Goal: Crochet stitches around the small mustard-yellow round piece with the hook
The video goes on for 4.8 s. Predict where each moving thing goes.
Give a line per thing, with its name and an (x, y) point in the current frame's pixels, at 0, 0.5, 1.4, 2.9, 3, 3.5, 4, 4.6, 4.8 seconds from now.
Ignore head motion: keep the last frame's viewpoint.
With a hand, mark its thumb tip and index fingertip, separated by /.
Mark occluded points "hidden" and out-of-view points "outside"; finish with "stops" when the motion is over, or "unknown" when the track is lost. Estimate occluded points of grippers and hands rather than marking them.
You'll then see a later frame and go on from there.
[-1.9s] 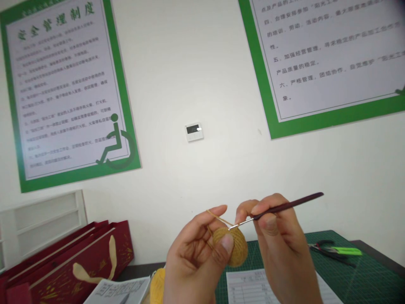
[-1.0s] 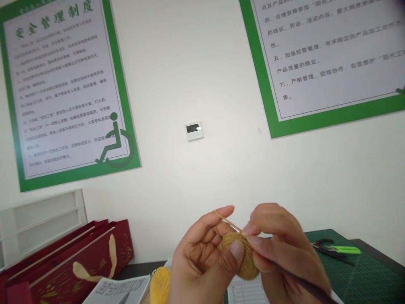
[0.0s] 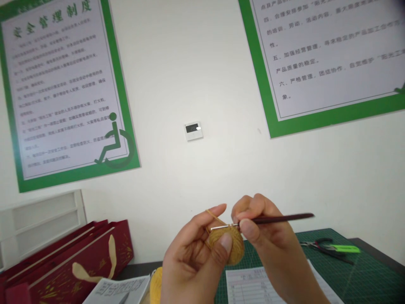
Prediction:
mustard-yellow round crochet piece: (228, 245) (242, 266) (234, 244) (237, 248) (234, 245) (235, 247) (246, 256) (236, 247) (234, 246)
crochet hook with dark red handle: (263, 220) (297, 231) (279, 206) (259, 246) (250, 241) (255, 213) (267, 247) (261, 213) (270, 215)
left hand: (239, 233)/(224, 209) (241, 249)/(235, 212) (240, 233)/(225, 211) (247, 241)/(228, 206) (247, 237)/(227, 205) (241, 234)/(228, 212) (248, 243)/(234, 205) (241, 238)/(228, 208) (242, 236)/(225, 207)
right hand: (242, 219)/(245, 229) (282, 233)/(273, 234) (270, 210)/(261, 212) (252, 241)/(250, 255) (250, 240)/(247, 248) (255, 201)/(254, 226) (260, 243)/(258, 253) (251, 213)/(250, 224) (252, 218)/(250, 221)

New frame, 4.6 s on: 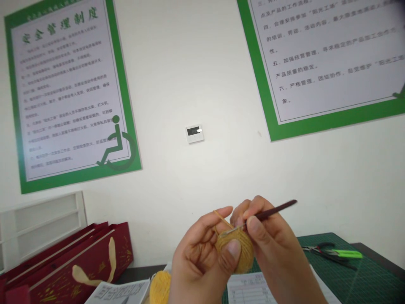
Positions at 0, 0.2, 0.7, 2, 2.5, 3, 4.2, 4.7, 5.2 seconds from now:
mustard-yellow round crochet piece: (237, 250) (234, 249) (235, 250) (232, 240) (231, 250) (240, 253) (233, 250) (235, 250) (239, 253)
crochet hook with dark red handle: (261, 217) (270, 219) (290, 214) (260, 263) (267, 211) (258, 245) (277, 211) (311, 256) (273, 268)
left hand: (242, 241)/(229, 212) (243, 239)/(226, 210) (240, 237)/(225, 213) (245, 239)/(225, 207) (239, 239)/(223, 212) (249, 246)/(231, 208) (241, 239)/(226, 214) (242, 241)/(227, 216) (245, 243)/(229, 212)
right hand: (252, 217)/(250, 228) (253, 222)/(251, 225) (272, 218)/(266, 220) (249, 241)/(247, 249) (261, 205)/(259, 228) (252, 240)/(254, 255) (269, 215)/(260, 219) (271, 246)/(263, 244) (262, 246)/(256, 255)

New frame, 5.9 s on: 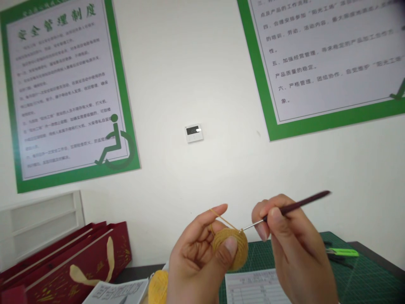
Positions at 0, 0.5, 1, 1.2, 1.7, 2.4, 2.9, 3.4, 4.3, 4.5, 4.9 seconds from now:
mustard-yellow round crochet piece: (231, 249) (229, 242) (237, 264) (235, 249) (234, 246) (233, 244) (239, 251) (229, 247) (230, 248) (230, 248) (226, 250)
crochet hook with dark red handle: (285, 210) (246, 235) (274, 216) (253, 217) (274, 209) (303, 268) (290, 254) (303, 219) (299, 217) (300, 217) (283, 213)
left hand: (239, 236)/(223, 209) (241, 236)/(224, 207) (238, 249)/(232, 222) (244, 240)/(233, 218) (240, 235)/(227, 214) (244, 240)/(230, 216) (249, 242)/(230, 209) (238, 235)/(221, 208) (237, 235)/(222, 208) (236, 235)/(222, 210) (244, 237)/(228, 209)
right hand: (270, 208)/(262, 224) (244, 233)/(244, 243) (275, 209)/(268, 230) (256, 210)/(250, 226) (267, 210)/(258, 216) (265, 250)/(258, 249) (256, 242)/(257, 241) (277, 219)/(268, 223) (277, 213)/(269, 224) (277, 213)/(269, 224) (270, 209)/(263, 227)

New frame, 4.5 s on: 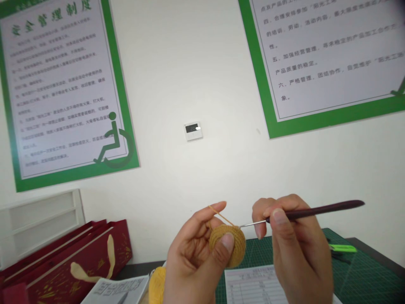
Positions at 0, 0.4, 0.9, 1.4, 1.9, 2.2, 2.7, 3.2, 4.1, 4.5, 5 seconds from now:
crochet hook with dark red handle: (301, 214) (284, 210) (262, 211) (246, 213) (303, 214) (273, 206) (272, 209) (263, 211) (269, 207) (271, 208) (256, 215)
left hand: (235, 232)/(220, 207) (243, 234)/(227, 206) (244, 236)/(229, 207) (244, 233)/(234, 217) (242, 233)/(229, 217) (240, 233)/(226, 216) (240, 233)/(229, 219) (244, 237)/(231, 220) (244, 237)/(233, 226) (245, 234)/(233, 223) (241, 238)/(229, 209)
right hand: (278, 209)/(269, 221) (270, 206)/(263, 224) (254, 201)/(254, 225) (246, 200)/(245, 217) (275, 206)/(269, 221) (266, 198)/(259, 219) (263, 198)/(259, 223) (256, 199)/(254, 225) (261, 197)/(260, 220) (261, 198)/(261, 223) (250, 201)/(253, 228)

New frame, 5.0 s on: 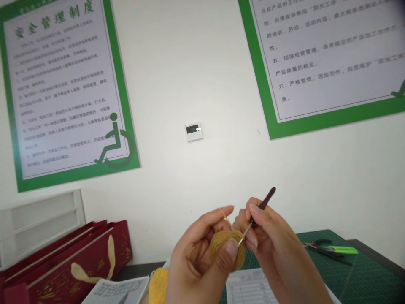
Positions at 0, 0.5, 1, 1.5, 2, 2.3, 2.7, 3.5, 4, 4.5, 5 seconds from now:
mustard-yellow round crochet piece: (227, 249) (230, 250) (230, 247) (230, 249) (230, 249) (234, 254) (231, 249) (227, 245) (235, 253) (233, 253) (237, 271)
crochet hook with dark red handle: (256, 217) (259, 223) (267, 216) (268, 209) (321, 238) (264, 260) (287, 259) (249, 214) (252, 239) (247, 233) (285, 220)
left hand: (241, 239)/(229, 211) (240, 241)/(212, 194) (237, 234)/(209, 195) (235, 235)/(211, 198) (236, 236)/(211, 199) (240, 241)/(215, 198) (234, 236)/(209, 196) (233, 231)/(213, 194) (242, 240)/(224, 198) (242, 244)/(223, 199) (236, 256)/(235, 206)
right hand: (250, 202)/(253, 230) (245, 225)/(242, 229) (252, 217)/(246, 221) (266, 207)/(255, 216) (274, 238)/(268, 233) (258, 252)/(250, 257) (248, 240)/(247, 245) (248, 201)/(249, 232) (249, 240)/(248, 250) (251, 241)/(245, 251) (288, 221)/(275, 229)

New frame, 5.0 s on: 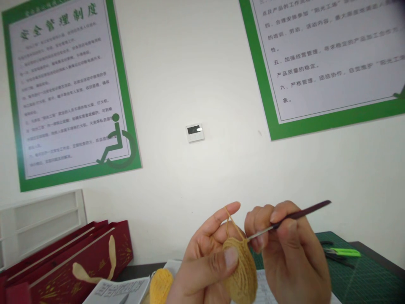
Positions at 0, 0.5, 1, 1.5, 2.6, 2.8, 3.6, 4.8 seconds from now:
mustard-yellow round crochet piece: (241, 269) (233, 245) (233, 247) (237, 249) (231, 246) (228, 243) (232, 246) (234, 250)
crochet hook with dark red handle: (289, 220) (274, 214) (300, 213) (262, 253) (253, 214) (268, 219) (255, 215) (253, 249)
left hand: (240, 255)/(238, 207) (241, 233)/(224, 203) (242, 234)/(223, 205) (246, 239)/(226, 205) (241, 234)/(225, 206) (239, 231)/(222, 203) (243, 235)/(232, 211) (246, 239)/(229, 212)
right hand: (291, 221)/(279, 229) (262, 216)/(255, 219) (280, 218)/(271, 220) (262, 247)/(253, 258) (253, 205)/(253, 229) (248, 219)/(251, 229) (257, 210)/(249, 223) (259, 244)/(249, 256)

